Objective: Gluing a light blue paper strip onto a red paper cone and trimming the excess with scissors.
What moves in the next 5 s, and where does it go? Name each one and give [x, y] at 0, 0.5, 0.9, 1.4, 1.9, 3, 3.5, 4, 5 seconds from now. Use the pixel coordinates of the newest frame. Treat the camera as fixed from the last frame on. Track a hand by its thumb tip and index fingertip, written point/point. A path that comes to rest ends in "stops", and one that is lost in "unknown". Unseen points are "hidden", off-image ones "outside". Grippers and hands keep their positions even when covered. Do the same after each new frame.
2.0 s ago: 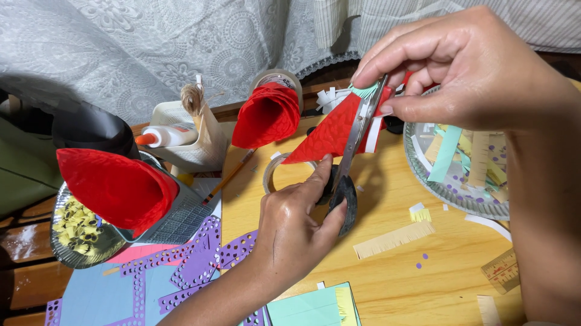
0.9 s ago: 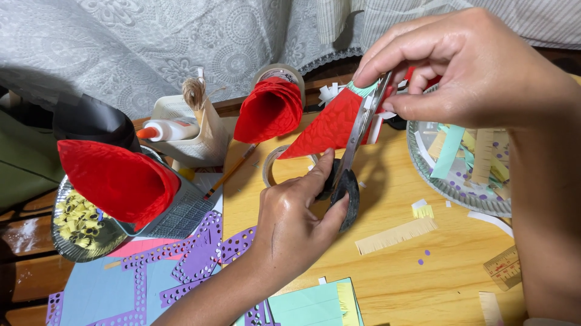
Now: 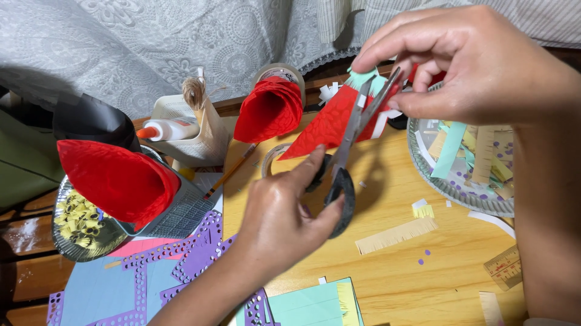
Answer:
black-handled scissors: [344, 152] [272, 166] [279, 171] [279, 144] hidden [271, 177] stops
red paper cone with light blue fringe: [336, 122] [361, 119] [367, 121] [352, 146] [368, 135] [362, 120] [362, 115] [379, 113] [366, 122]
small light blue fringed paper piece: [361, 76] [374, 50] [378, 59] [329, 209] [329, 209] [329, 209] [342, 184] [358, 155] [318, 139]
left hand: [338, 200]/[325, 152] [268, 199]/[251, 174] [274, 203]/[263, 207] [275, 156]/[273, 158] [326, 123]/[330, 120] [319, 207]/[326, 205] [314, 200]/[325, 207] [352, 160]/[349, 155] [329, 145]/[330, 126]
right hand: [403, 95]/[362, 72] [419, 90]/[382, 40] [422, 95]/[386, 38] [408, 134]/[359, 51] [411, 118]/[355, 18] [406, 97]/[415, 98] [410, 87]/[408, 74] [426, 97]/[388, 29] [415, 110]/[378, 46]

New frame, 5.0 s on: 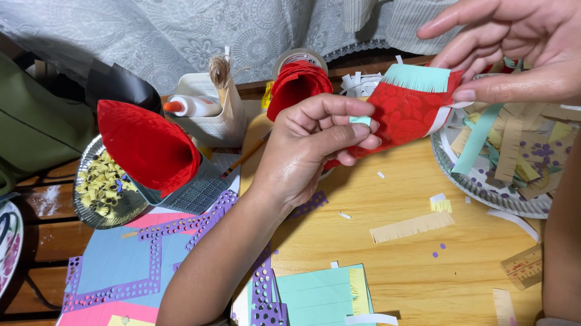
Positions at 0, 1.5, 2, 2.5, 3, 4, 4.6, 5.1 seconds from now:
red paper cone with light blue fringe: [401, 110] [403, 117] [388, 132] [383, 136] [374, 155] [393, 165] [386, 163] [385, 167]
small light blue fringed paper piece: [360, 121] [376, 112] [402, 162] [392, 147] [368, 122] [369, 116] [359, 116] [354, 117]
left hand: [365, 131]/[367, 111] [359, 131]/[370, 122] [393, 161]/[391, 155] [378, 142]/[371, 142] [347, 124]/[344, 116] [360, 114]/[358, 110] [347, 106]/[348, 108] [345, 107]/[345, 111]
right hand: [455, 100]/[423, 32] [451, 105]/[420, 42] [439, 136]/[400, 66] [422, 148]/[386, 73] [430, 140]/[412, 73] [393, 124]/[393, 96] [383, 130]/[364, 54] [380, 131]/[361, 56]

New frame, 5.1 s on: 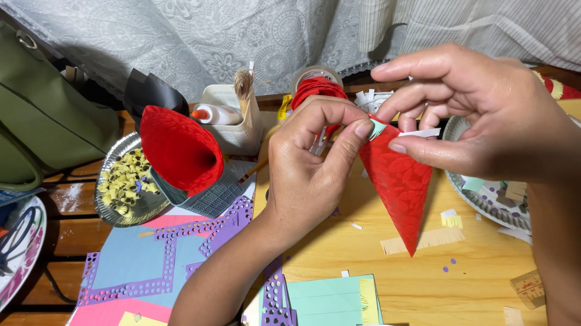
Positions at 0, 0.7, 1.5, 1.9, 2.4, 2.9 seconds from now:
red paper cone with light blue fringe: [399, 177] [394, 180] [394, 180] [398, 179] [403, 186] [395, 191]
small light blue fringed paper piece: [376, 129] [375, 129] [378, 133] [381, 129] [386, 140] [385, 138]
left hand: [365, 120]/[364, 124] [363, 119]/[362, 125] [364, 132]/[352, 106] [371, 130]/[367, 117] [373, 137]/[371, 137] [372, 136]/[366, 120]
right hand: [395, 144]/[380, 75] [389, 145]/[378, 92] [390, 131]/[390, 68] [392, 127]/[390, 88] [394, 143]/[380, 91] [397, 146]/[380, 91]

